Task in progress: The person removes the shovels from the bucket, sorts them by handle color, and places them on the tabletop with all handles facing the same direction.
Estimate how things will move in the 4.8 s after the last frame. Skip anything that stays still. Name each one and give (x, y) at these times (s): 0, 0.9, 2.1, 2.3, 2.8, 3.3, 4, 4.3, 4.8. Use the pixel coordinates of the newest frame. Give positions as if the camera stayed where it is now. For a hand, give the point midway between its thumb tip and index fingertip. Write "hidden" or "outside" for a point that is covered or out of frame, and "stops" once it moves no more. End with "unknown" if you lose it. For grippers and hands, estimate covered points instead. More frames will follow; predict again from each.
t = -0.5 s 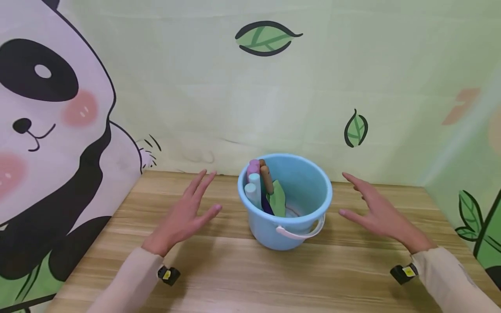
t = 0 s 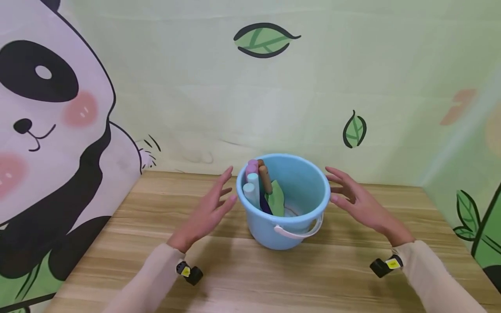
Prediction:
light blue plastic bucket: (283, 203) (283, 203) (267, 201) (260, 199) (242, 196) (222, 195) (195, 193) (185, 193) (174, 192)
green shovel with wooden handle: (270, 192) (270, 192) (258, 190) (251, 190) (235, 188) (217, 186) (191, 185) (182, 185) (172, 185)
green shovel with darker wooden handle: (261, 163) (261, 163) (247, 161) (240, 161) (223, 160) (202, 159) (174, 159) (165, 159) (154, 158)
left hand: (234, 180) (246, 183) (232, 182) (226, 181) (209, 180) (188, 179) (161, 177) (151, 178) (142, 178)
right hand: (319, 180) (313, 183) (297, 180) (291, 179) (274, 175) (255, 172) (228, 169) (219, 168) (210, 167)

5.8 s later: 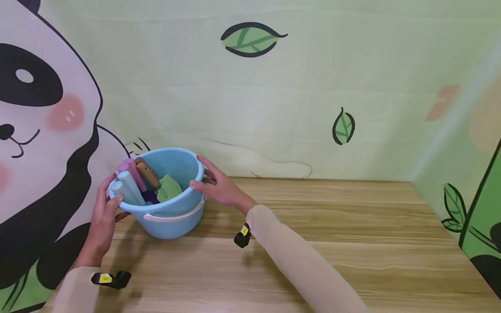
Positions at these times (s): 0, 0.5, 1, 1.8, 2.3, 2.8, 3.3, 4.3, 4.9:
right hand: (197, 168) (201, 167) (200, 170) (199, 168) (178, 149) (157, 143) (146, 161) (150, 171) (156, 167)

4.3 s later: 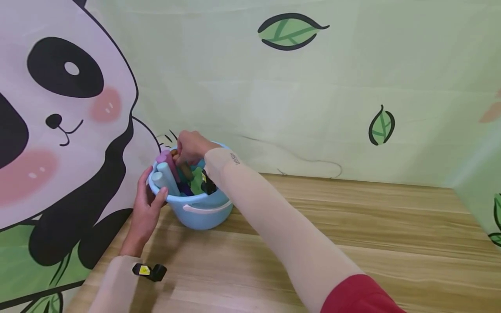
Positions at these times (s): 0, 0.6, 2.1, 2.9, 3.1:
green shovel with wooden handle: (193, 179) (193, 176) (203, 143) (238, 114) (256, 111)
right hand: (182, 160) (188, 156) (201, 120) (239, 88) (257, 84)

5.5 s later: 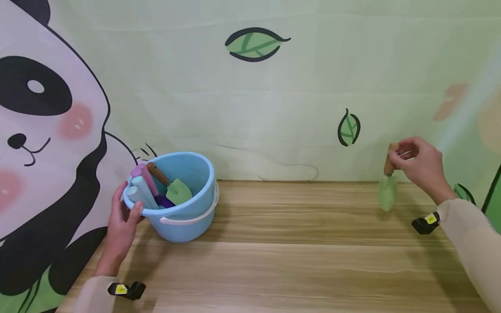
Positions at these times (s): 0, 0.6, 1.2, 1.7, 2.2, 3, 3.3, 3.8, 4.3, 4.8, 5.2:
green shovel with wooden handle: (387, 177) (397, 199) (391, 205) (390, 210) (387, 213) stops
right hand: (380, 150) (380, 168) (373, 177) (369, 184) (365, 187) (366, 187) (366, 187) (368, 186) (366, 178) (352, 167) (340, 160)

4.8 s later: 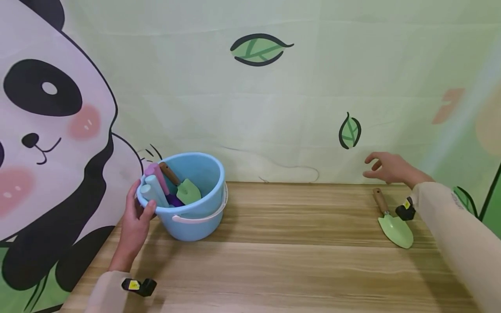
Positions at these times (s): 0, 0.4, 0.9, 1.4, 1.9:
right hand: (353, 169) (341, 162) (324, 154) (309, 149) (294, 143)

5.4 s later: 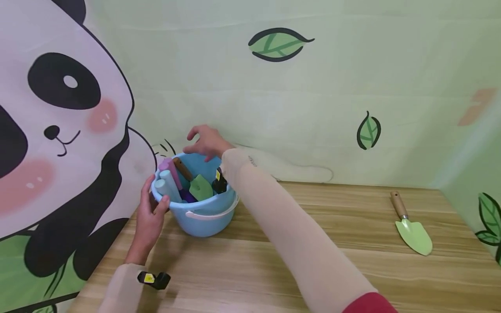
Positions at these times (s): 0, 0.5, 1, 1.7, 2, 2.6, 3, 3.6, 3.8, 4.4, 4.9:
green shovel with darker wooden handle: (193, 181) (193, 181) (193, 181) (193, 181) (193, 180) (195, 179) (194, 176) (192, 166) (193, 165) (193, 159) (197, 149)
right hand: (188, 145) (182, 153) (178, 159) (179, 162) (180, 162) (185, 159) (187, 154) (187, 145) (188, 144) (189, 137) (194, 125)

